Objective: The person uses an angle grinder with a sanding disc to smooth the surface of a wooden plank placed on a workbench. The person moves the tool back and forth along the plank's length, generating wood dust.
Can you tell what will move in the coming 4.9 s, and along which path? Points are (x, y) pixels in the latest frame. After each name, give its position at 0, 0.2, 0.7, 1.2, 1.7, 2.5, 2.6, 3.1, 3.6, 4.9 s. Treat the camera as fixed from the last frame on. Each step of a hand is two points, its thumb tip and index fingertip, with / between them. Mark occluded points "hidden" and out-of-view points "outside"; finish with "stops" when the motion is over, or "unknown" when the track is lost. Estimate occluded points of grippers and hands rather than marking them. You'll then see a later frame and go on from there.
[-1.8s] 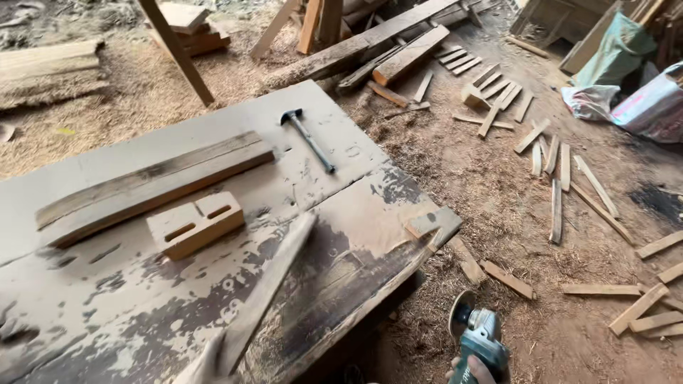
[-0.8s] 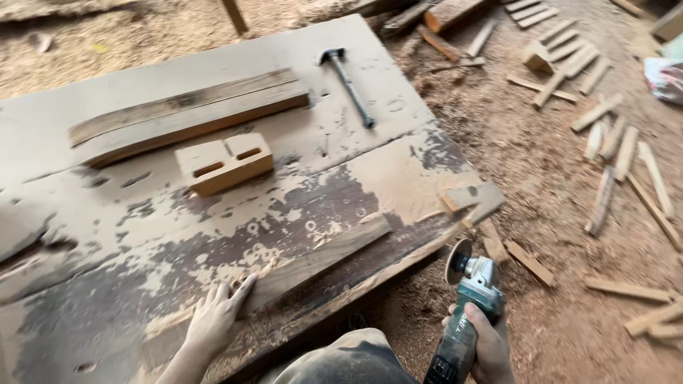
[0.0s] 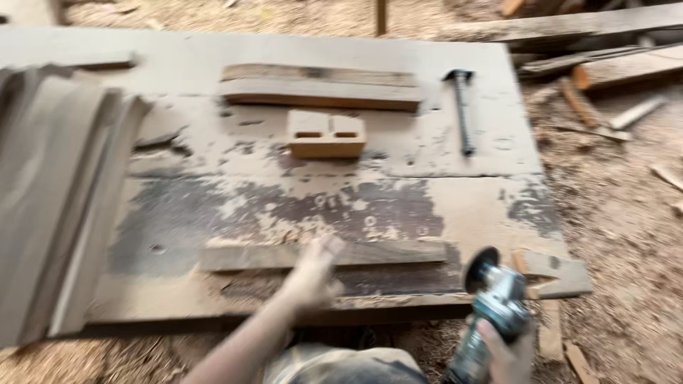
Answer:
teal angle grinder with sanding disc: (492, 311) (478, 279) (420, 280) (327, 278) (332, 281) (422, 288) (429, 287) (456, 296) (447, 301) (458, 297)
left hand: (344, 288)/(348, 243) (459, 364)/(450, 317) (417, 285)/(425, 288) (332, 287)/(339, 282) (342, 298)/(349, 297) (435, 300)/(438, 302) (441, 301)/(442, 303) (464, 312)/(463, 317) (451, 322)/(453, 325) (365, 297)/(372, 271)
right hand: (481, 320)/(502, 293) (467, 288)/(480, 269) (406, 275)/(428, 251) (327, 295)/(346, 256) (335, 304)/(352, 261) (421, 308)/(437, 272) (428, 308)/(444, 273) (453, 313)/(471, 284) (441, 321)/(466, 297) (444, 304)/(478, 292)

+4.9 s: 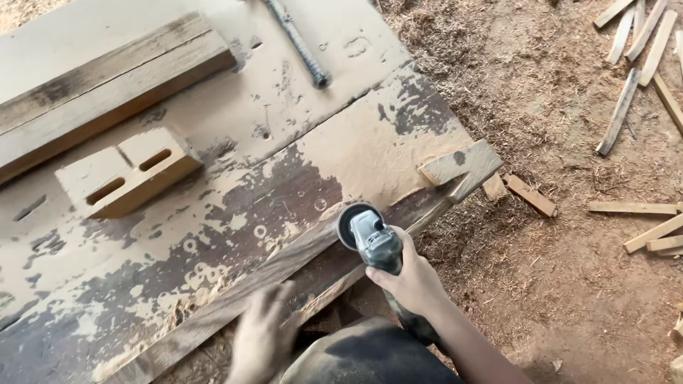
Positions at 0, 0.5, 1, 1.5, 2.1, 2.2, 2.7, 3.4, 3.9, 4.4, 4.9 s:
teal angle grinder with sanding disc: (381, 252) (281, 306) (332, 265) (367, 241) (352, 247) (363, 243) (359, 260) (293, 294) (255, 324) (328, 269) (368, 241)
left hand: (299, 315)/(289, 282) (300, 317)/(308, 307) (349, 277)/(356, 273) (384, 252)/(390, 256) (369, 262)/(374, 261) (377, 260)/(381, 260) (375, 271)/(380, 269) (312, 309)/(319, 300) (277, 337)/(288, 324) (346, 280)/(353, 273) (386, 255)/(388, 255)
right hand: (372, 272)/(396, 229) (305, 335)/(302, 276) (349, 293)/(348, 243) (378, 264)/(382, 226) (366, 274)/(371, 232) (371, 270)/(378, 230) (368, 279)/(374, 241) (309, 323)/(309, 274) (282, 352)/(277, 298) (347, 293)/(342, 247) (383, 267)/(384, 226)

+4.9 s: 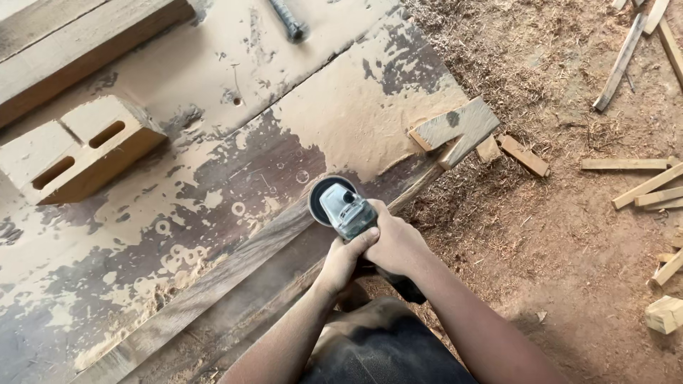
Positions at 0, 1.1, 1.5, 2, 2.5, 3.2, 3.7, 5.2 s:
teal angle grinder with sanding disc: (353, 219) (343, 224) (288, 253) (180, 326) outside outside (124, 381) (239, 304)
left hand: (372, 234)/(375, 232) (362, 238)/(366, 237) (307, 263)/(315, 255) (193, 344)/(217, 322) outside/(138, 379) outside/(146, 377) outside/(174, 358) (253, 327)/(272, 299)
right hand: (369, 246)/(370, 202) (358, 247)/(361, 205) (312, 273)/(303, 229) (199, 350)/(193, 300) outside/(75, 378) outside/(80, 381) outside/(108, 362) (259, 333)/(244, 277)

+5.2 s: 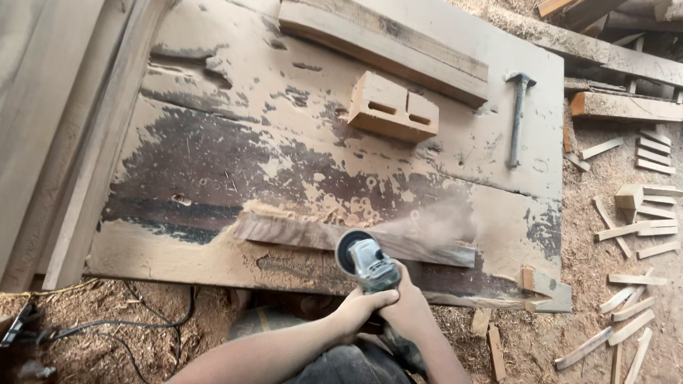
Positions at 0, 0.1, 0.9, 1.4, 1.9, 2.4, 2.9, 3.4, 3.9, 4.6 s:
teal angle grinder with sanding disc: (377, 274) (388, 278) (280, 243) (271, 243) (295, 247) (324, 256) (360, 264) (398, 273) (312, 243) (301, 259)
left hand: (394, 296)/(392, 291) (403, 300)/(401, 296) (285, 242)/(295, 232) (279, 247)/(292, 239) (304, 254)/(314, 247) (336, 265)/(340, 259) (372, 270)/(372, 266) (416, 285)/(416, 281) (327, 255)/(331, 244) (312, 265)/(321, 259)
right hand: (382, 303)/(394, 262) (392, 305)/(404, 268) (290, 263)/(299, 217) (273, 267)/(283, 215) (299, 273)/(311, 225) (331, 283)/(340, 237) (367, 286)/(374, 242) (407, 300)/(415, 265) (322, 278)/(338, 226) (305, 290)/(318, 231)

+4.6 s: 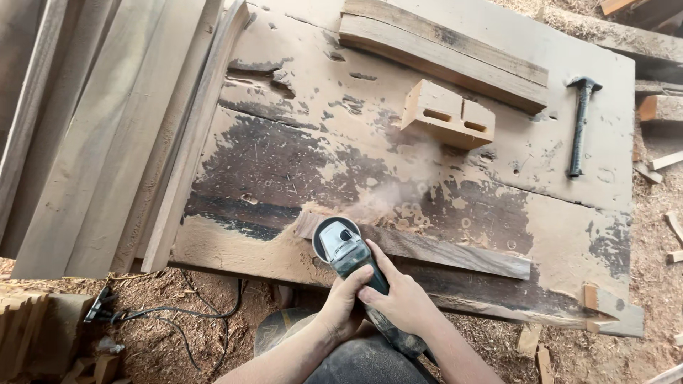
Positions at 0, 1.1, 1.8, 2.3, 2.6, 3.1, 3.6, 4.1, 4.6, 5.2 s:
teal angle grinder with sanding disc: (355, 263) (438, 286) (375, 254) (341, 249) (364, 255) (416, 270) (468, 285) (443, 285) (331, 257) (405, 270)
left hand: (365, 270)/(372, 265) (451, 300)/(448, 288) (389, 263)/(392, 254) (346, 251)/(358, 247) (372, 260)/(379, 254) (425, 277)/(425, 269) (480, 300)/(477, 293) (461, 301)/(456, 293) (339, 270)/(344, 267) (415, 282)/(416, 272)
right hand: (361, 293)/(372, 237) (447, 318)/(455, 269) (383, 284)/(398, 237) (343, 275)/(356, 221) (370, 284)/(382, 231) (425, 299)/(436, 249) (474, 315)/(488, 274) (441, 316)/(451, 283) (341, 293)/(356, 239) (409, 301)/(425, 253)

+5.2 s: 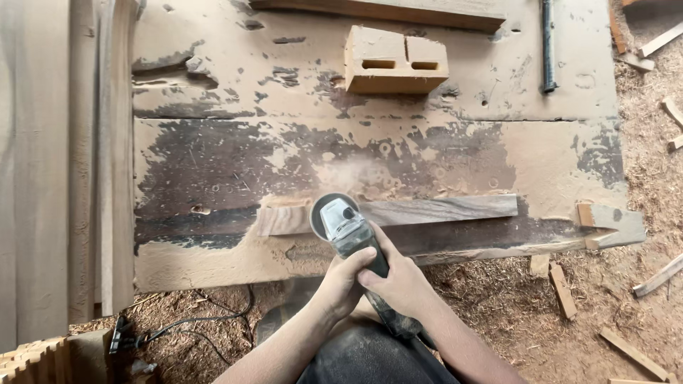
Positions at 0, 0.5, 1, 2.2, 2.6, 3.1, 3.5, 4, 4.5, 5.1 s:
teal angle grinder with sanding disc: (355, 241) (341, 239) (294, 249) (366, 242) (264, 235) (337, 234) (417, 238) (528, 259) (573, 281) (574, 302)
narrow wooden plank: (388, 212) (388, 212) (388, 212) (388, 212) (388, 212) (388, 212) (388, 212) (388, 212) (400, 205) (371, 199)
left hand: (368, 251)/(373, 238) (355, 251)/(361, 242) (308, 256)/(320, 244) (383, 257)/(381, 239) (273, 236)/(293, 227) (354, 243)/(358, 230) (430, 253)/(429, 241) (550, 271)/(539, 259) (412, 237)/(419, 189) (359, 217)/(363, 185)
right hand: (362, 275)/(374, 218) (351, 277)/(363, 220) (299, 287)/(309, 221) (368, 279)/(381, 224) (266, 268)/(271, 202) (347, 269)/(355, 208) (425, 274)/(438, 219) (508, 278)/(538, 250) (559, 294)/(566, 268) (563, 311)/(568, 290)

